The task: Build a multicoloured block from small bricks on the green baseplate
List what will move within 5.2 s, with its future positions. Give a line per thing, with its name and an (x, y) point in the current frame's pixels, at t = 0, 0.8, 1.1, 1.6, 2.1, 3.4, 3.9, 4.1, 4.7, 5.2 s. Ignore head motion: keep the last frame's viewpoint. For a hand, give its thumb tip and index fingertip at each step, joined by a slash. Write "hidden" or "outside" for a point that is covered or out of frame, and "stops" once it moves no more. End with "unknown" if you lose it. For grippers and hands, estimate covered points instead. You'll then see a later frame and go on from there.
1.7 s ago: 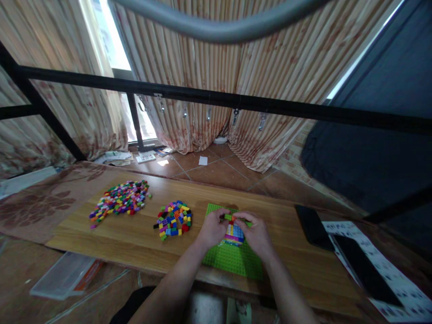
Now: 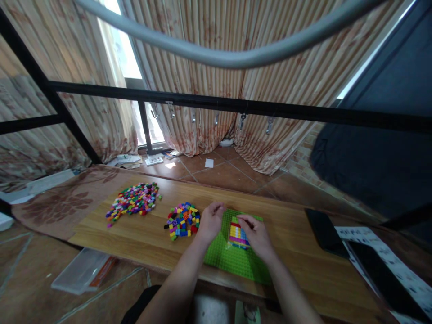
dark purple brick: hidden hidden hidden hidden (183, 210) (198, 210) (195, 209) (196, 211) (198, 215) hidden
left hand: (224, 208)/(227, 206) (164, 191)/(167, 190) (160, 190)/(163, 188) (153, 189)/(157, 188) (160, 192)/(163, 191) (199, 210)/(196, 208) (197, 210)/(193, 207) (197, 210)/(194, 208) (181, 213)/(185, 208) (176, 216)/(184, 212)
right hand: (239, 219)/(235, 218) (206, 218)/(202, 214) (197, 211)/(194, 210) (191, 211)/(188, 211) (183, 210)/(184, 210) (200, 207)/(198, 207) (193, 210)/(195, 208) (196, 210)/(197, 208) (200, 216)/(196, 212) (190, 227)/(186, 224)

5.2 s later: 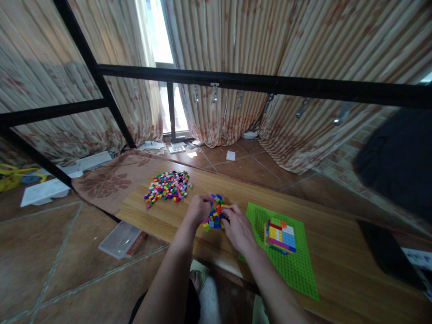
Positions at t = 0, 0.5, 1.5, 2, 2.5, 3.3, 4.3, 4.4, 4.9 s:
indigo brick: hidden hidden (302, 222) (294, 222) (293, 224) (297, 226) (299, 228) (296, 226) (296, 226)
left hand: (209, 206)/(217, 203) (209, 204)/(214, 201) (269, 210)/(272, 208) (285, 217)/(286, 213) (289, 223)/(287, 214) (290, 224)/(292, 215) (293, 222)/(294, 217) (290, 217)/(291, 215) (284, 224)/(290, 218)
right hand: (223, 219)/(219, 215) (220, 217)/(218, 218) (304, 224)/(292, 218) (295, 226)/(290, 209) (295, 226)/(290, 210) (297, 224)/(289, 226) (301, 225)/(291, 225) (304, 224)/(293, 224) (293, 228)/(286, 231)

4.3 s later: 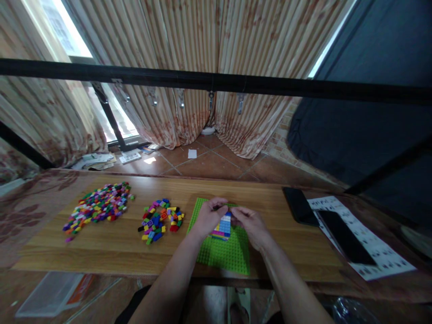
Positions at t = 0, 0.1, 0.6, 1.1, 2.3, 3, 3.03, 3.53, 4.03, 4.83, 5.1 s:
left hand: (228, 208)/(230, 204) (225, 205)/(228, 202) (223, 213)/(227, 205) (222, 205)/(226, 200) (216, 205)/(219, 201) (216, 207)/(219, 206) (216, 207)/(219, 206) (214, 205)/(220, 208) (211, 217)/(217, 204) stops
right hand: (231, 210)/(228, 211) (234, 207)/(230, 210) (227, 214)/(226, 218) (232, 204)/(233, 202) (222, 205)/(220, 207) (222, 206)/(219, 207) (222, 206)/(219, 207) (222, 207)/(219, 207) (222, 215)/(220, 203) (220, 216)/(222, 198) (224, 214)/(228, 198)

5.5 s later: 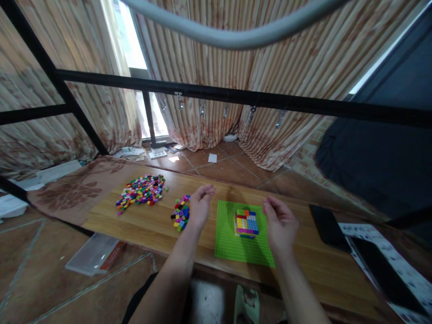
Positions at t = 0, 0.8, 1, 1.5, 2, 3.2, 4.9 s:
light purple brick: hidden hidden (198, 208) (206, 204) (232, 200) (211, 228) hidden
left hand: (212, 196)/(214, 188) (186, 186)/(184, 186) (188, 191)/(189, 190) (210, 211)/(212, 211) (212, 207)/(213, 202) (196, 201)/(200, 198) (176, 218)/(177, 217)
right hand: (265, 204)/(266, 200) (197, 215)/(195, 211) (199, 210)/(197, 207) (206, 206)/(206, 202) (235, 202)/(235, 199) (214, 229)/(206, 229) (181, 222)/(180, 219)

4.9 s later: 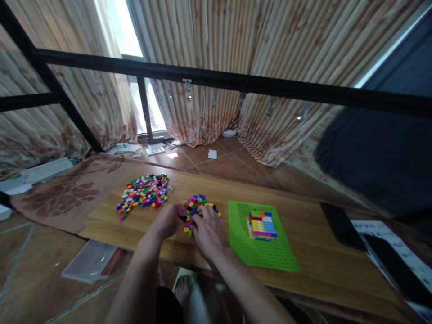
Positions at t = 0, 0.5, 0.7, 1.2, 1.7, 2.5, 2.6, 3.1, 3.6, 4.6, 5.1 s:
magenta brick: hidden (220, 212) (237, 213) (279, 210) (269, 214) stops
left hand: (185, 221)/(186, 220) (215, 204)/(214, 205) (242, 212)/(238, 215) (257, 205)/(256, 203) (264, 207)/(268, 206) (269, 214)/(271, 211) (270, 214)/(270, 211) (268, 207)/(268, 208) (264, 212)/(265, 210) (260, 207)/(261, 206) (258, 205)/(261, 211)
right hand: (191, 225)/(190, 223) (224, 212)/(219, 215) (240, 213)/(234, 216) (286, 213)/(278, 212) (273, 217)/(270, 217) (270, 216)/(269, 212) (270, 216)/(268, 212) (280, 207)/(271, 213) (270, 210)/(265, 212) (270, 210)/(264, 214) (279, 207)/(274, 211)

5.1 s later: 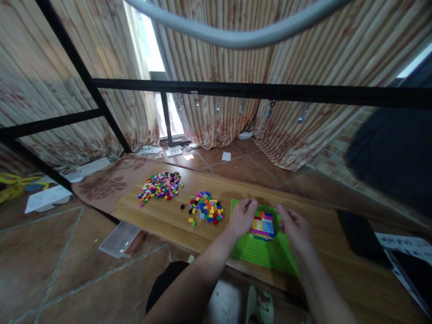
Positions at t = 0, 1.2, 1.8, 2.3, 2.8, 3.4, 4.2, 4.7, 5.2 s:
blue brick: hidden hidden (239, 211) (281, 220) (274, 220) (273, 219) (269, 221) (270, 221) hidden
dark blue-violet brick: hidden hidden (208, 193) (221, 188) (248, 205) (255, 209) (261, 216) (261, 216) (269, 220)
right hand: (277, 206)/(274, 210) (211, 216)/(209, 216) (241, 217)/(236, 208) (283, 222)/(280, 215) (274, 225)/(271, 218) (276, 219)/(271, 218) (273, 219)/(271, 219) stops

